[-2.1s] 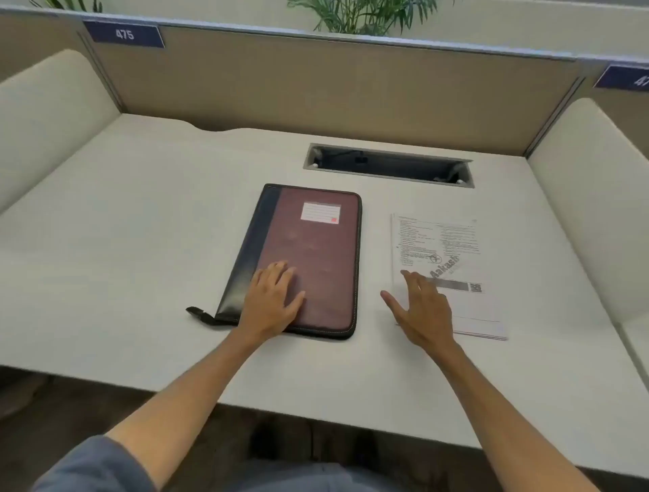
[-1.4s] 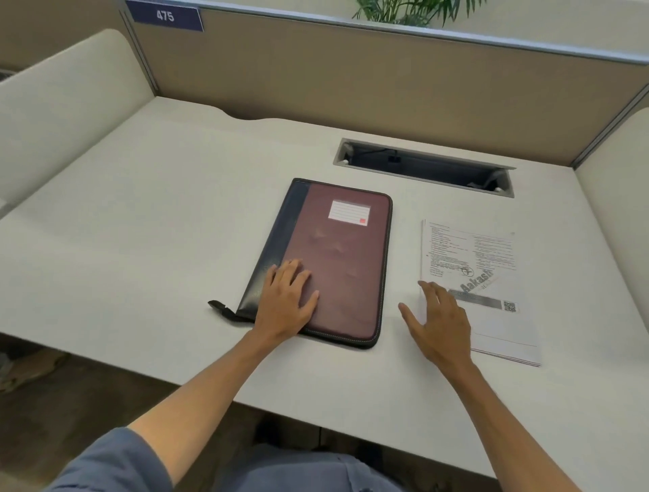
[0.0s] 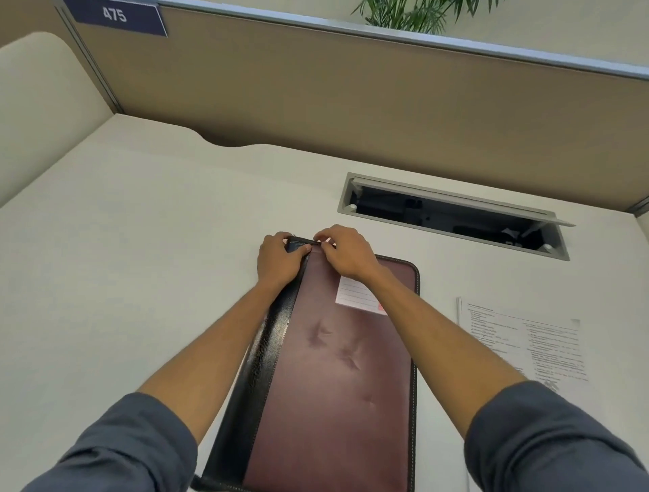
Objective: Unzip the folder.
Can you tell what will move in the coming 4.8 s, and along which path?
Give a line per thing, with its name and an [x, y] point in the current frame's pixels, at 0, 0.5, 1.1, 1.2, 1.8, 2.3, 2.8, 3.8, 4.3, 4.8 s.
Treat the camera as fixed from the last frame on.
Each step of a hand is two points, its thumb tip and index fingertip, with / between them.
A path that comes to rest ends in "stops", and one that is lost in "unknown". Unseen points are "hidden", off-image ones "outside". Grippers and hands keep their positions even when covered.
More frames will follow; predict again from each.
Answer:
left hand: [308, 246]/[294, 238] [309, 247]/[288, 236] [307, 246]/[296, 236] [307, 247]/[298, 236] [309, 248]/[300, 239] [307, 247]/[299, 238] [381, 266]/[384, 248] [409, 268]/[420, 267] stops
right hand: [326, 242]/[315, 239] [306, 231]/[289, 237] [318, 236]/[316, 243] [330, 236]/[329, 245] [374, 246]/[368, 254] [417, 261]/[409, 260] [422, 270]/[419, 270] [430, 278]/[428, 284] [429, 278]/[416, 273] [425, 285]/[413, 282]

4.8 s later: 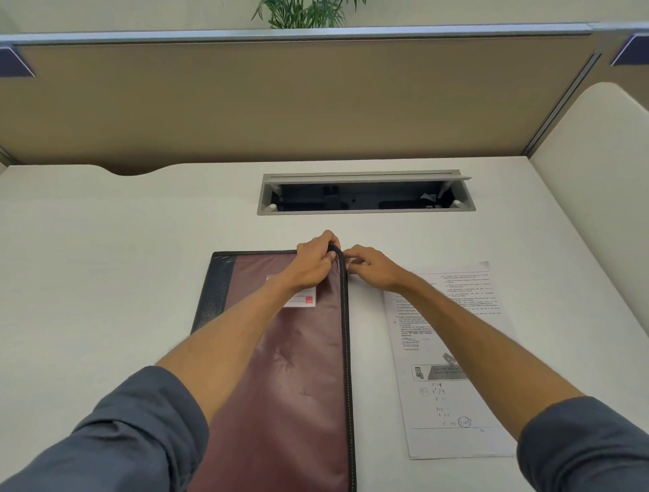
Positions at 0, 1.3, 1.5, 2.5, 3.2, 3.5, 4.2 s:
maroon zippered folder: [271, 360] [268, 362] [267, 365] [261, 370] [265, 376] [262, 384] [259, 394]
left hand: [329, 252]/[338, 249] [326, 262]/[331, 248] [327, 263]/[331, 249] [349, 343]/[342, 308] [348, 344]/[340, 309] [370, 402]/[366, 384] [367, 446]/[348, 450]
right hand: [345, 264]/[336, 264] [365, 295]/[357, 297] [369, 322]/[358, 323] [355, 381]/[356, 380] outside outside outside

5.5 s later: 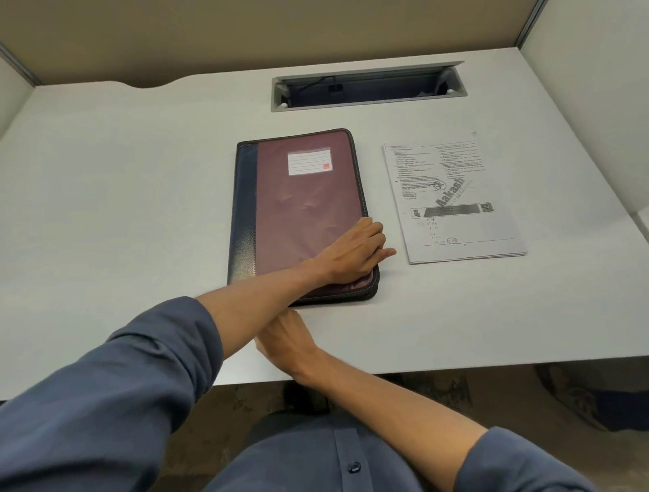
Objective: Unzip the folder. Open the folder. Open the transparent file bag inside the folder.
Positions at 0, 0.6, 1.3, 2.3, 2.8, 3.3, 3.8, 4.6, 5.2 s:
maroon zippered folder: [300, 211] [299, 216] [289, 206] [257, 214] [253, 208] [239, 206] [247, 216] [253, 218] [243, 217]
left hand: [390, 247]/[371, 253] [327, 224]/[323, 217] [310, 185]/[299, 183] [258, 145]/[266, 147] [177, 126]/[193, 96] [103, 153]/[110, 121] [97, 217]/[97, 194] [157, 239]/[158, 213] [272, 201]/[265, 187]
right hand: [273, 322]/[264, 325] [354, 269]/[362, 256] [338, 229]/[352, 208] [266, 274]/[278, 242] [308, 267]/[311, 234] [320, 263]/[321, 231] [321, 263]/[322, 231] [324, 261]/[326, 228] [354, 217]/[355, 201]

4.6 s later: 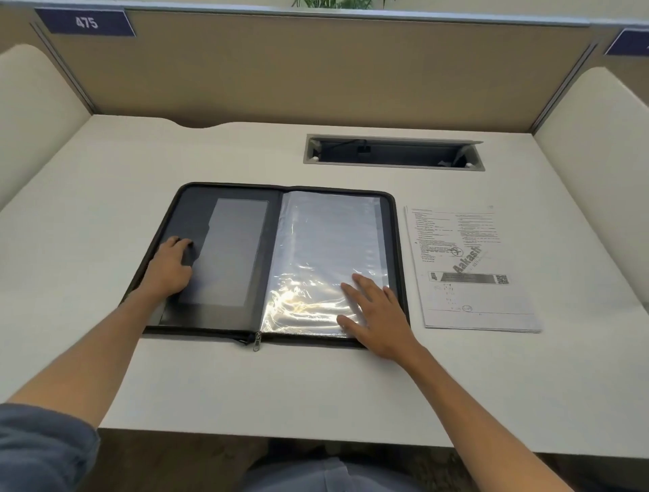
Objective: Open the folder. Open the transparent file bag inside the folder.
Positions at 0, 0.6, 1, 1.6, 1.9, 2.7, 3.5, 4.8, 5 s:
transparent plastic file sleeve: [328, 261] [328, 261] [328, 261] [326, 262] [327, 259] [329, 256] [332, 255] [349, 257] [349, 257]
left hand: [181, 271]/[185, 245] [297, 248]/[292, 234] [325, 219]/[312, 200] [328, 198]/[324, 178] [333, 190]/[334, 193] [330, 180]/[330, 181] [332, 188]/[333, 187] [418, 260]/[407, 239] [442, 282]/[419, 250]
right hand: [342, 315]/[345, 281] [375, 275]/[376, 259] [360, 234]/[364, 209] [358, 221]/[359, 191] [349, 195]/[372, 180] [341, 167]/[339, 187] [363, 170]/[362, 177] [459, 239]/[467, 227] [492, 260]/[517, 249]

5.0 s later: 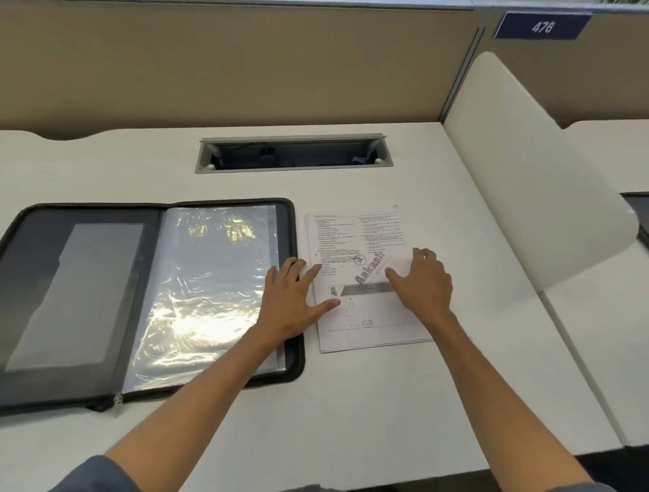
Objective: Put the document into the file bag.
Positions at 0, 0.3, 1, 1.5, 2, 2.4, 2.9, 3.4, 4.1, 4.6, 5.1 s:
printed paper document: [366, 276] [367, 276] [368, 272] [378, 225] [393, 220] [371, 226] [318, 247] [272, 225] [265, 217] [271, 189] [295, 160]
left hand: [336, 299]/[317, 264] [338, 307]/[319, 268] [338, 306]/[318, 267] [338, 228]/[339, 219] [344, 234]/[353, 225] [326, 224]/[334, 227] [279, 242]/[286, 244] [234, 219]/[241, 219] [228, 211]/[236, 211] [181, 186]/[187, 188] [211, 225]/[204, 224]
right hand: [390, 267]/[417, 251] [393, 280]/[422, 277] [405, 264]/[404, 263] [423, 234]/[421, 219] [426, 245]/[424, 229] [439, 192]/[450, 173] [356, 184]/[349, 180] [309, 185]/[303, 187] [299, 178]/[292, 178] [305, 155]/[298, 154] [332, 132]/[328, 134]

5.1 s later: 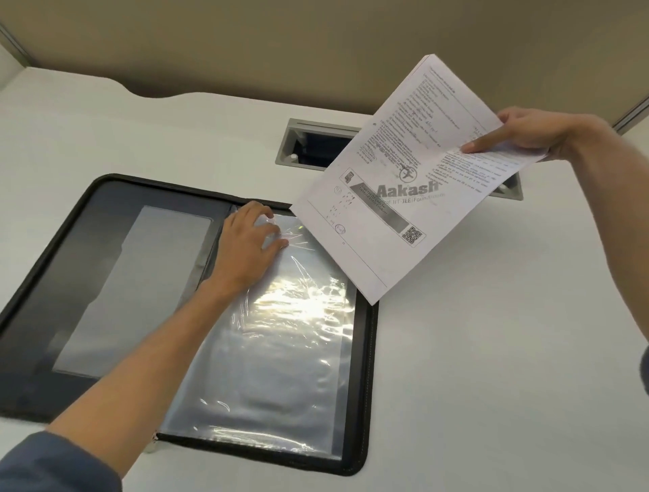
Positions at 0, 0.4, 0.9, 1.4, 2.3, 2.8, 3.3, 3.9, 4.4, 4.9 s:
printed paper document: [405, 180] [391, 136] [359, 82] [345, 94] [341, 103] [338, 105] [326, 123] [321, 129] [323, 129] [331, 144]
left hand: [285, 240]/[277, 235] [281, 234]/[282, 214] [294, 227]/[299, 222] [319, 225]/[324, 228] [310, 223]/[308, 212] [317, 225]/[326, 232] [265, 154]/[226, 125] [265, 165]/[271, 159] [267, 166]/[273, 160] [272, 178]/[275, 169]
right hand: [468, 154]/[462, 154] [458, 120]/[445, 111] [427, 51]/[420, 49] [402, 61]/[395, 58] [396, 67]/[389, 66] [391, 68]/[384, 66] [366, 80]/[359, 81] [378, 71]/[377, 72] [336, 196]/[338, 187] [338, 209]/[341, 196]

